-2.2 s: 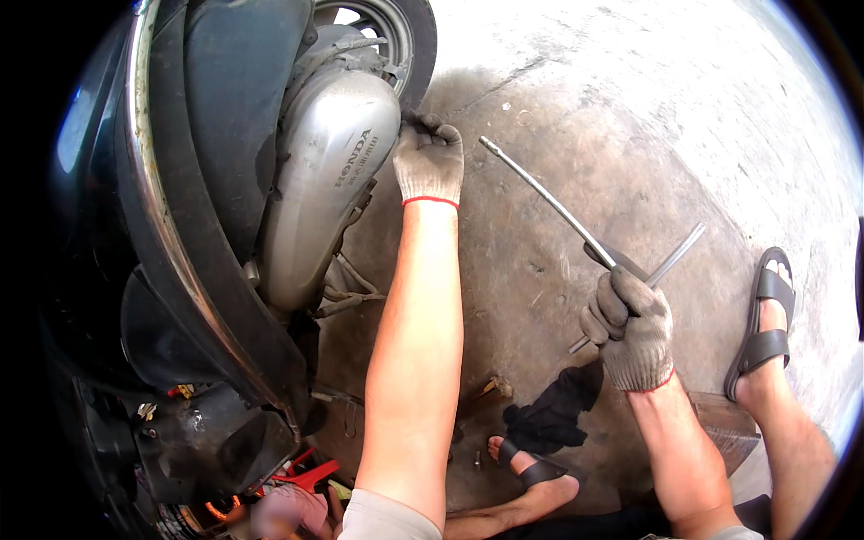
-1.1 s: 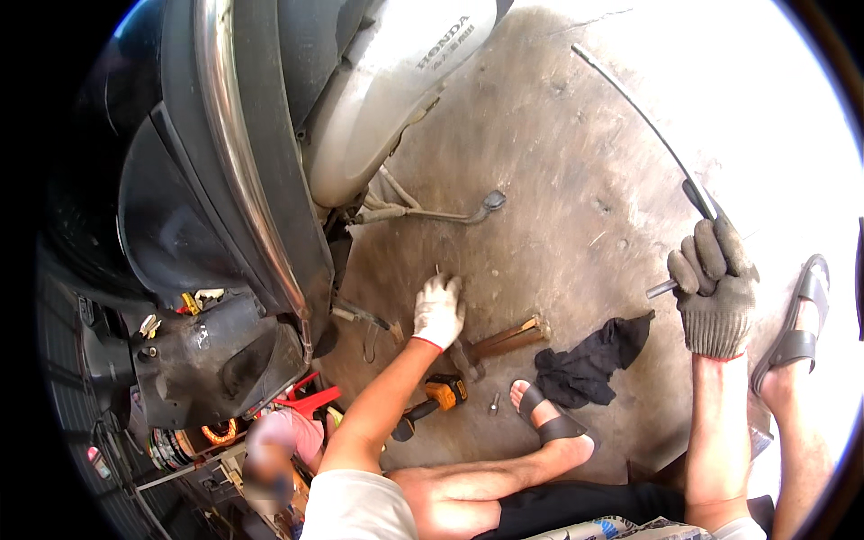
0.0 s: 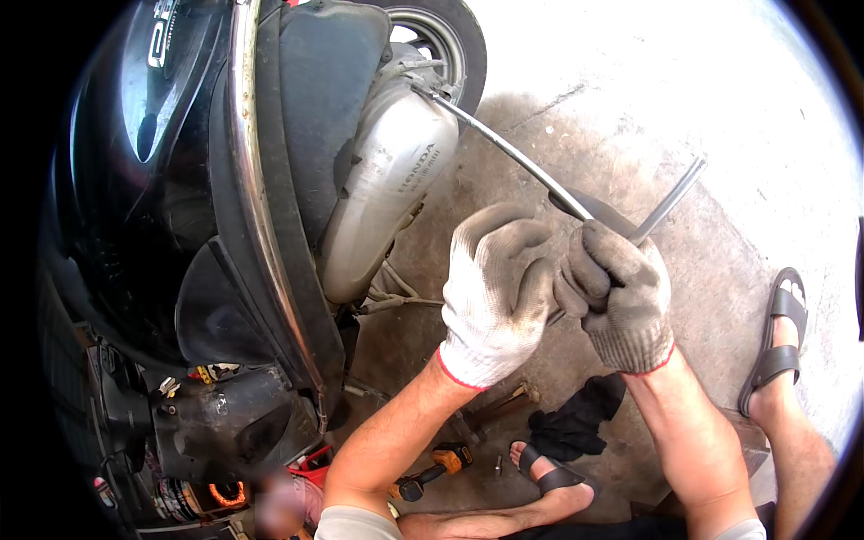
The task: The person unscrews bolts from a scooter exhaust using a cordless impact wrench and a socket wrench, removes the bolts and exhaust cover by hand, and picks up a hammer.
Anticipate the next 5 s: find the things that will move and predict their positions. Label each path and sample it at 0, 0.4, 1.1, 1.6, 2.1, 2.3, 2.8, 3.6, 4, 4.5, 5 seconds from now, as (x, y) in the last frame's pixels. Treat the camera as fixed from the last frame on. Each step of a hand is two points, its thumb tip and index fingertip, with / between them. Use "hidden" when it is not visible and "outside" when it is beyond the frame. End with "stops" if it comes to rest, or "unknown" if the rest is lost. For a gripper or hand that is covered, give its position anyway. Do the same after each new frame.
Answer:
steel T-handle socket wrench: (547, 181) (487, 154) (548, 161) (555, 140) (556, 138) (552, 149) (545, 156) (543, 164) (552, 169) stops
left hand: (533, 262)/(539, 229) (662, 193)/(653, 139) (710, 137)/(698, 153) (548, 186)/(580, 181) (563, 131)/(594, 157) (553, 136)/(585, 165) (545, 138)/(579, 168) (532, 144)/(567, 172) (532, 143)/(564, 166) (524, 138)/(556, 161) (526, 139)/(560, 165)
right hand: (596, 220)/(563, 208) (622, 204)/(595, 199) (607, 226)/(579, 209) (613, 210)/(609, 181) (659, 229)/(659, 198) (608, 279)/(590, 238) (617, 297)/(600, 254) (637, 294)/(628, 237) (639, 300)/(635, 244) (600, 367)/(591, 363) (635, 320)/(627, 323)

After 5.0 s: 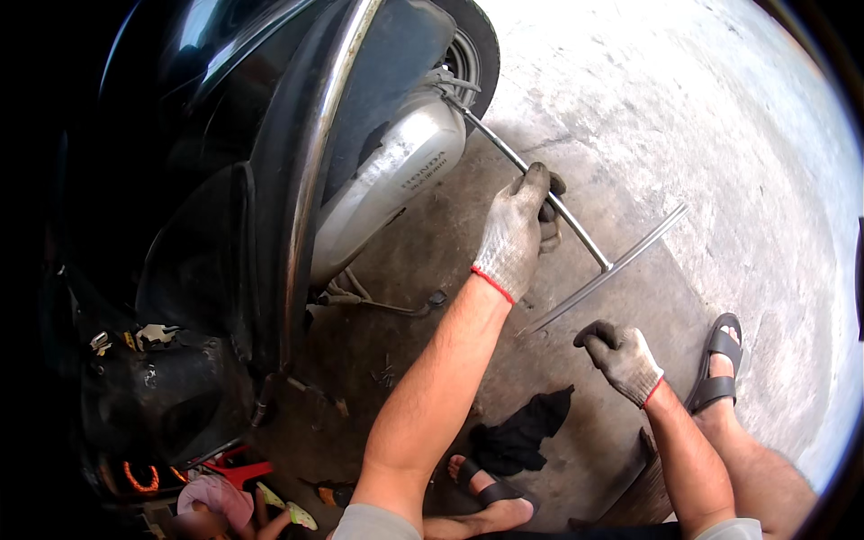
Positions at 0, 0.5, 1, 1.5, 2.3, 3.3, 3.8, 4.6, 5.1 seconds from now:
steel T-handle socket wrench: (551, 197) (554, 271) (550, 329) (540, 339) (540, 339) (539, 334) (467, 332) (369, 367) (355, 362)
left hand: (537, 168)/(558, 195) (574, 291)/(571, 315) (552, 352)/(540, 362) (480, 310)/(510, 310) (392, 364)/(386, 355) (530, 340)/(512, 329) (479, 336)/(478, 333) (335, 326)/(348, 345) (306, 312)/(319, 337)
right hand: (591, 339)/(582, 342) (636, 228)/(629, 234) (464, 83)/(480, 89) (502, 270)/(509, 261) (578, 272)/(571, 267) (531, 409)/(528, 398) (501, 437)/(500, 393) (435, 436)/(421, 412) (397, 420)/(382, 427)

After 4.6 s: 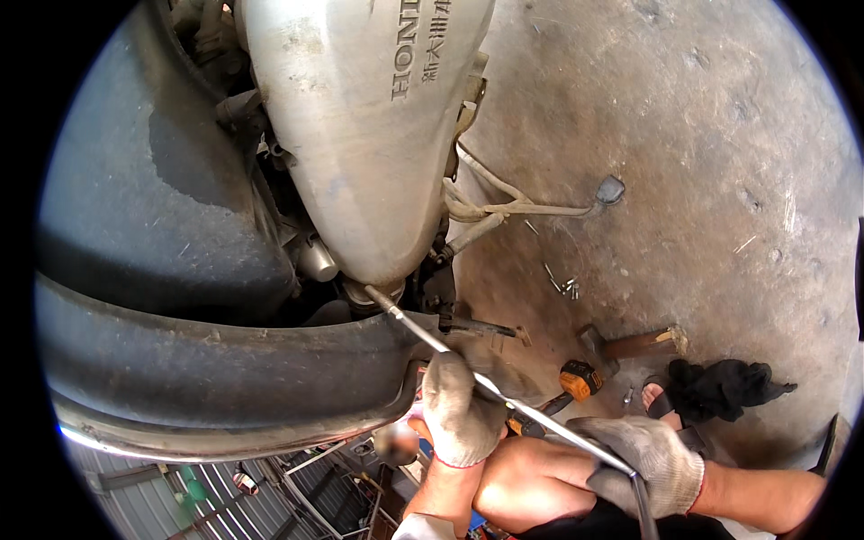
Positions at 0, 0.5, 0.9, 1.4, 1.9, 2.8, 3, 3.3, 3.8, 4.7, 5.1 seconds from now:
steel T-handle socket wrench: (502, 396) (475, 405) (455, 401) (468, 400) (488, 396) (523, 376) (537, 378) (515, 390) (523, 386) (504, 387) (497, 390)
left hand: (436, 356)/(471, 360) (396, 343)/(427, 364) (414, 373)/(434, 349) (609, 508)/(609, 484) (624, 479)/(622, 458) (522, 387)/(545, 391) (513, 391)/(535, 400) (562, 409)/(602, 401) (541, 396)/(578, 401) (504, 415)/(540, 428) (500, 411)/(531, 430)
right hand: (590, 475)/(581, 437) (528, 489)/(520, 474) (516, 483)/(514, 486) (506, 481)/(504, 469) (505, 477)/(515, 449) (595, 438)/(579, 425) (636, 434)/(634, 418) (586, 477)/(561, 473) (619, 456)/(613, 430) (582, 485)/(575, 462) (558, 511)/(553, 481)

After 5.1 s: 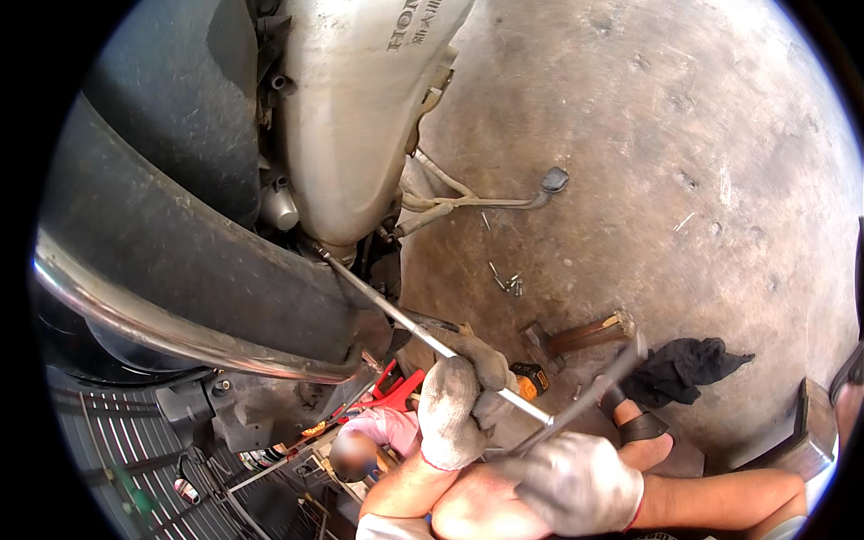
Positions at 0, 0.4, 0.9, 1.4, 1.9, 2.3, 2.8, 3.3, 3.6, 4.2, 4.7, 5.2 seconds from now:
steel T-handle socket wrench: (445, 351) (450, 345) (455, 359) (448, 363) (451, 359) (451, 359) (472, 359) (479, 357) (477, 341) (633, 294) (599, 246) (600, 252)
left hand: (452, 361)/(485, 391) (440, 345)/(475, 382) (417, 336)/(460, 371) (407, 323)/(454, 355) (397, 313)/(443, 344) (387, 312)/(438, 335) (382, 301)/(424, 325) (369, 299)/(419, 319) (389, 295)/(439, 317) (562, 282)/(551, 269) (509, 254)/(486, 225) (515, 254)/(495, 225)
right hand: (524, 490)/(514, 455) (531, 492)/(512, 455) (576, 438)/(579, 414) (563, 476)/(546, 441) (573, 441)/(568, 419) (577, 452)/(566, 389) (578, 483)/(574, 467) (603, 432)/(592, 419) (586, 441)/(576, 416) (680, 336)/(672, 320) (618, 295)/(596, 262) (352, 277)/(311, 245)

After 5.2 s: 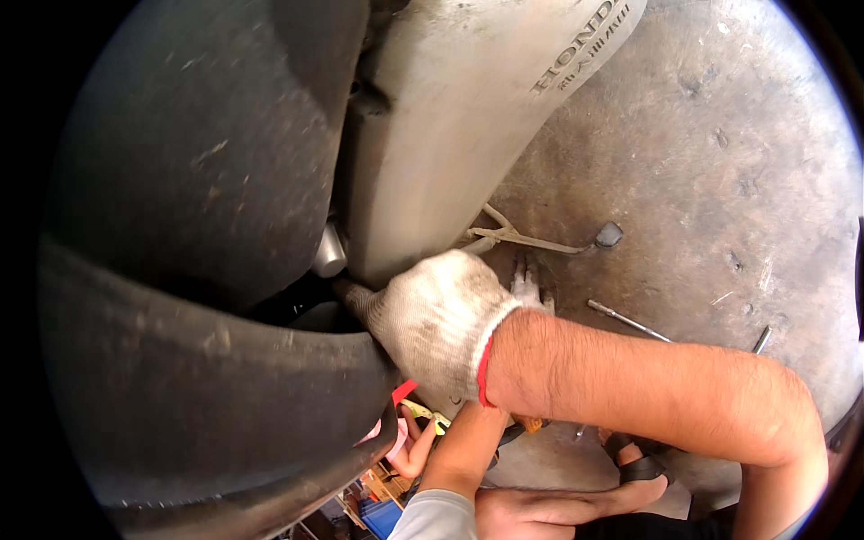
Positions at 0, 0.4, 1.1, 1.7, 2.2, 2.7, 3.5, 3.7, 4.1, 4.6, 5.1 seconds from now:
steel T-handle socket wrench: (659, 336) (660, 350) (661, 373) (569, 452) (514, 448) (510, 429) (488, 443) (465, 443) (503, 477) (529, 503) (549, 510)
left hand: (543, 290)/(527, 257) (537, 292)/(523, 262) (631, 348)/(647, 347) (503, 427)/(509, 418) (428, 407)/(449, 418) (413, 398)/(452, 411) (404, 398)/(435, 404) (395, 405)/(428, 411) (487, 447)/(498, 453) (487, 457)/(509, 462) (494, 461)/(511, 466)
right hand: (401, 328)/(352, 282) (417, 320)/(387, 289) (684, 407)/(683, 375) (596, 520)/(574, 488) (538, 526)/(518, 508) (559, 510)/(531, 506) (528, 511)/(510, 512) (509, 515)/(490, 508) (528, 502)/(531, 466) (530, 511)/(530, 490) (545, 513)/(531, 487)

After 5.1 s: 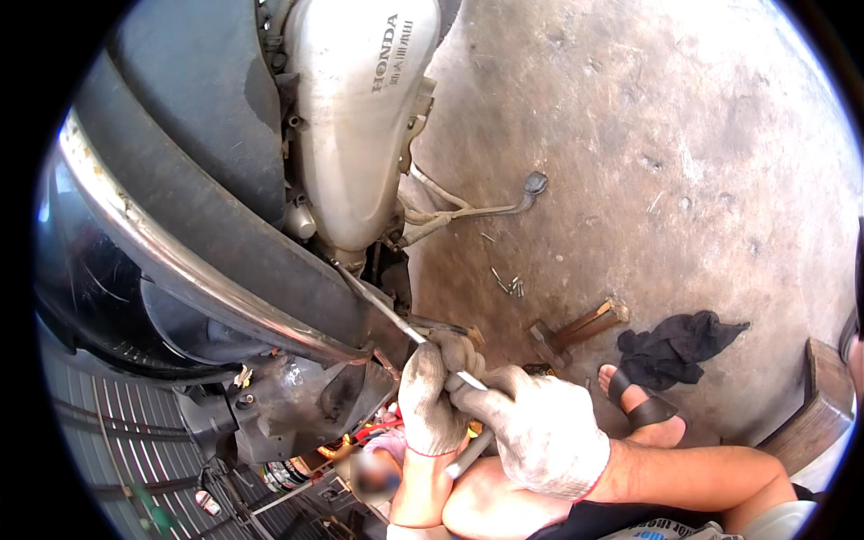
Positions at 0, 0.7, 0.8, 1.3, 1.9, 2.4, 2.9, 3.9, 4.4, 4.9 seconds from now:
steel T-handle socket wrench: (429, 347) (438, 352) (440, 350) (435, 352) (441, 353) (443, 347) (444, 324) (428, 357) (437, 351) (434, 351)
left hand: (422, 351)/(455, 373) (417, 341)/(453, 364) (417, 339)/(452, 364) (406, 334)/(439, 366) (401, 328)/(434, 360) (405, 322)/(439, 358) (400, 305)/(441, 320) (417, 348)/(453, 380) (422, 339)/(455, 375) (417, 340)/(450, 377)
right hand: (504, 429)/(478, 395) (528, 439)/(522, 408) (519, 440)/(504, 408) (512, 433)/(487, 405) (509, 427)/(481, 396) (524, 374)/(496, 377) (516, 346)/(509, 331) (493, 419)/(484, 409) (509, 426)/(496, 411) (504, 436)/(491, 405)

